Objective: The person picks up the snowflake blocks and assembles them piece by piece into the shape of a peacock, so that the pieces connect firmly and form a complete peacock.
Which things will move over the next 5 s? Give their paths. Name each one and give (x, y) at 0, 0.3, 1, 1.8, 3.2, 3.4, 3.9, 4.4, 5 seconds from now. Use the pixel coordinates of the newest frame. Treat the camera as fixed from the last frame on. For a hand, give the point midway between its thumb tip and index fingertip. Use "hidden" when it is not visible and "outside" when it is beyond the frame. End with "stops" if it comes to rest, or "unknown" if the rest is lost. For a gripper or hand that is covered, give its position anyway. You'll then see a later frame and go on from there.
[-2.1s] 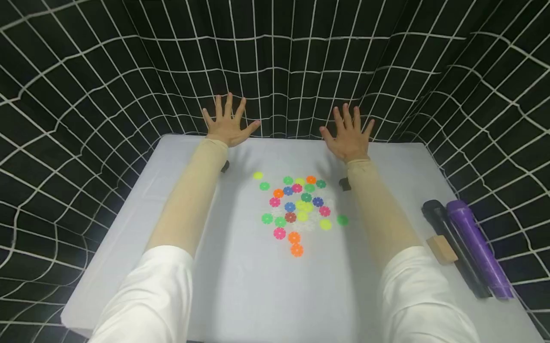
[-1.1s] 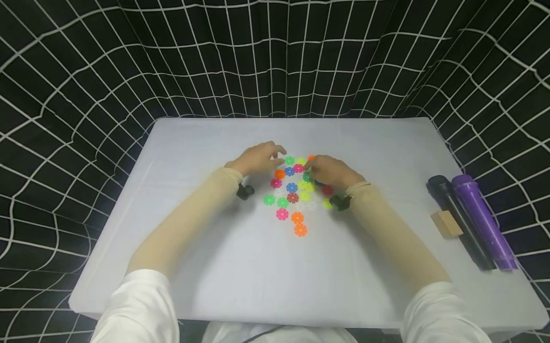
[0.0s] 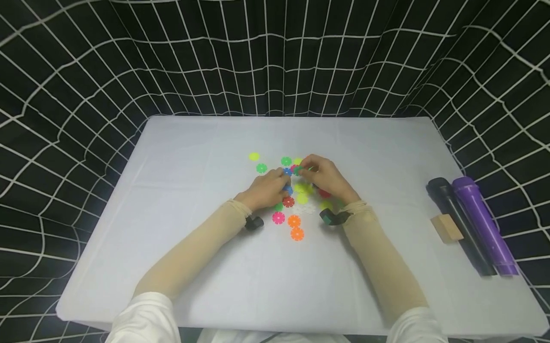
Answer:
light blue snowflake block: (289, 191) (283, 177) (268, 185) (271, 189) (270, 186) stops
dark green snowflake block: (298, 171) (293, 173) (278, 187) (278, 188) (279, 183) stops
yellow snowflake block: (302, 199) (302, 199) hidden hidden (296, 197) (297, 196) (285, 185) stops
left hand: (294, 191) (286, 183) (271, 188) (273, 192) (273, 191) (272, 190) (274, 190) (278, 192) (278, 192)
right hand: (304, 170) (302, 174) (287, 188) (285, 191) (302, 194) (303, 195) (292, 188) stops

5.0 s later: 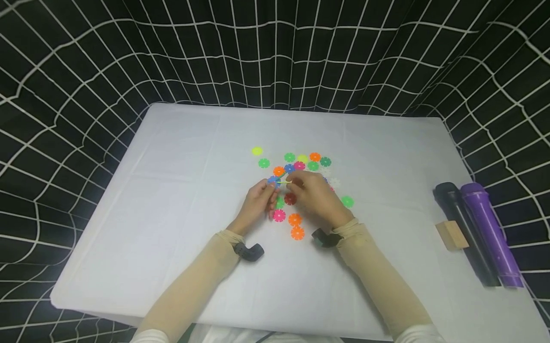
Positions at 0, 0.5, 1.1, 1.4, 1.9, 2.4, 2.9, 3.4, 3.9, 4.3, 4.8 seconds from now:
light blue snowflake block: (273, 181) (274, 181) (283, 192) (282, 192) (282, 193) (282, 193) (283, 190) (283, 189) (281, 189) (286, 196) (287, 199)
dark green snowflake block: (282, 177) (282, 179) (291, 192) (292, 193) (292, 194) (292, 194) (293, 188) (293, 187) (291, 187) (293, 201) (294, 205)
yellow snowflake block: (285, 183) (287, 191) (289, 200) (288, 201) (287, 202) (287, 201) (291, 196) (291, 196) (290, 202) (289, 207) (289, 211)
dark red snowflake block: (290, 199) (292, 198) (290, 185) (290, 186) (288, 187) (287, 187) (288, 182) (288, 181) (285, 180) (292, 191) (294, 192)
yellow snowflake block: hidden hidden hidden hidden hidden hidden (306, 185) (307, 185) (311, 186) (299, 177) (291, 189)
left hand: (281, 190) (279, 190) (283, 198) (283, 199) (284, 198) (285, 197) (287, 198) (288, 198) (286, 196) (287, 201) (288, 203)
right hand: (292, 188) (297, 195) (297, 184) (297, 185) (294, 187) (295, 185) (308, 184) (313, 186) (315, 187) (304, 180) (299, 186)

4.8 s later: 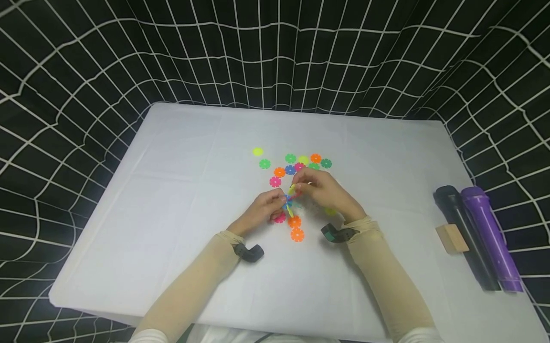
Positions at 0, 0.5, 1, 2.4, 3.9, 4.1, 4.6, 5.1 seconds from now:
light blue snowflake block: (288, 200) (288, 204) (288, 198) (284, 193) (291, 209) (291, 206) (276, 183) (272, 180)
dark green snowflake block: (294, 206) (295, 209) (296, 203) (291, 200) (294, 219) (294, 216) (286, 184) (282, 179)
yellow snowflake block: (290, 212) (289, 215) (289, 210) (284, 204) (286, 219) (286, 216) (283, 192) (279, 187)
dark red snowflake block: (294, 193) (296, 194) (298, 195) (292, 192) (299, 213) (299, 212) (289, 197) (279, 183)
yellow snowflake block: (292, 190) (289, 195) (291, 189) (286, 186) (298, 204) (299, 201) (283, 186) (268, 172)
white snowflake block: hidden hidden hidden (302, 205) (291, 200) (291, 196) (276, 187) (261, 179)
left hand: (289, 204) (290, 206) (291, 203) (287, 198) (294, 212) (293, 207) (280, 190) (277, 186)
right hand: (300, 187) (296, 192) (298, 187) (305, 204) (295, 199) (296, 192) (296, 210) (298, 215)

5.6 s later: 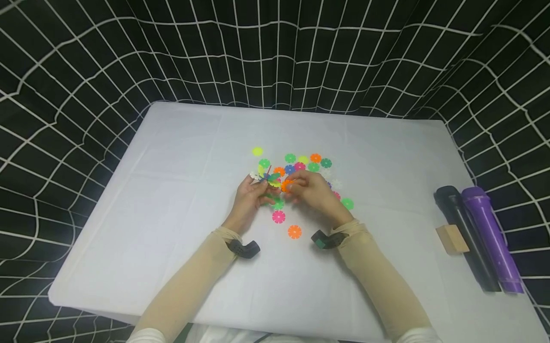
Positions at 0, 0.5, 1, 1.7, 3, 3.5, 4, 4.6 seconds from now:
light green snowflake block: (278, 204) (278, 204) (278, 204) (278, 204) (288, 180) (288, 181) (290, 177) (292, 184)
left hand: (274, 179) (274, 179) (277, 184) (274, 182) (276, 184) (276, 188) stops
right hand: (294, 185) (293, 186) (292, 187) (289, 203) (294, 180) (294, 181) (293, 177) (284, 197)

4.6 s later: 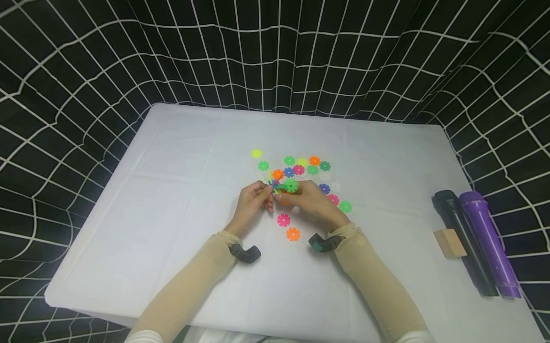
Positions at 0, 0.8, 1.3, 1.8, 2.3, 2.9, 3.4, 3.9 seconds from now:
dark green snowflake block: (283, 186) (279, 182) (281, 185) (287, 194) stops
yellow snowflake block: (278, 192) (276, 189) (278, 193) (281, 199) stops
yellow snowflake block: (267, 175) (265, 173) (267, 176) (278, 181) (280, 181) (280, 181) (280, 183) (277, 179)
orange snowflake block: (286, 193) (285, 192) (285, 198) (286, 205) stops
light green snowflake block: (291, 186) (288, 180) (291, 186) (295, 196) (295, 197) (296, 198) (296, 199) (294, 194)
pink snowflake block: (284, 220) (290, 209) (304, 182) (296, 179) (296, 181) (297, 181) (293, 183) (291, 178)
right hand: (283, 199) (294, 211) (306, 184) (301, 177) (301, 177) (302, 179) (299, 179) (326, 184)

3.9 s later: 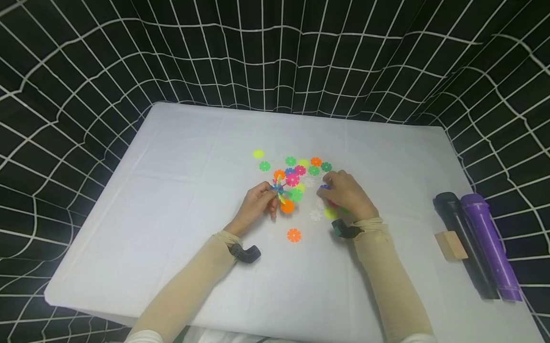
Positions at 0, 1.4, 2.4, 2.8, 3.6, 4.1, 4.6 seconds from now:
light blue snowflake block: (278, 189) (283, 202) (282, 201) (282, 201) (282, 201) (281, 198) (275, 199)
dark green snowflake block: (287, 193) (291, 206) (291, 205) (291, 206) (291, 206) (288, 204) (279, 209)
yellow snowflake block: (283, 200) (286, 209) (286, 209) (286, 210) (285, 210) (282, 208) (270, 209)
dark red snowflake block: (285, 183) (291, 199) (291, 198) (291, 199) (291, 199) (290, 197) (284, 202)
yellow snowflake block: (278, 179) (287, 192) (287, 192) (286, 193) (286, 193) (286, 190) (283, 194)
orange snowflake block: (287, 206) (291, 211) (290, 212) (290, 213) (289, 213) (285, 216) (268, 218)
light green snowflake block: (296, 194) (301, 206) (300, 206) (300, 206) (299, 207) (296, 208) (282, 217)
pink snowflake block: (292, 179) (299, 195) (298, 196) (298, 196) (297, 197) (299, 195) (291, 204)
dark blue snowflake block: (325, 188) (291, 183) (290, 183) (289, 183) (289, 184) (291, 181) (291, 191)
left hand: (280, 196) (286, 206) (284, 206) (285, 206) (284, 206) (283, 202) (276, 200)
right hand: (327, 185) (295, 180) (295, 181) (295, 181) (294, 184) (302, 177) (304, 190)

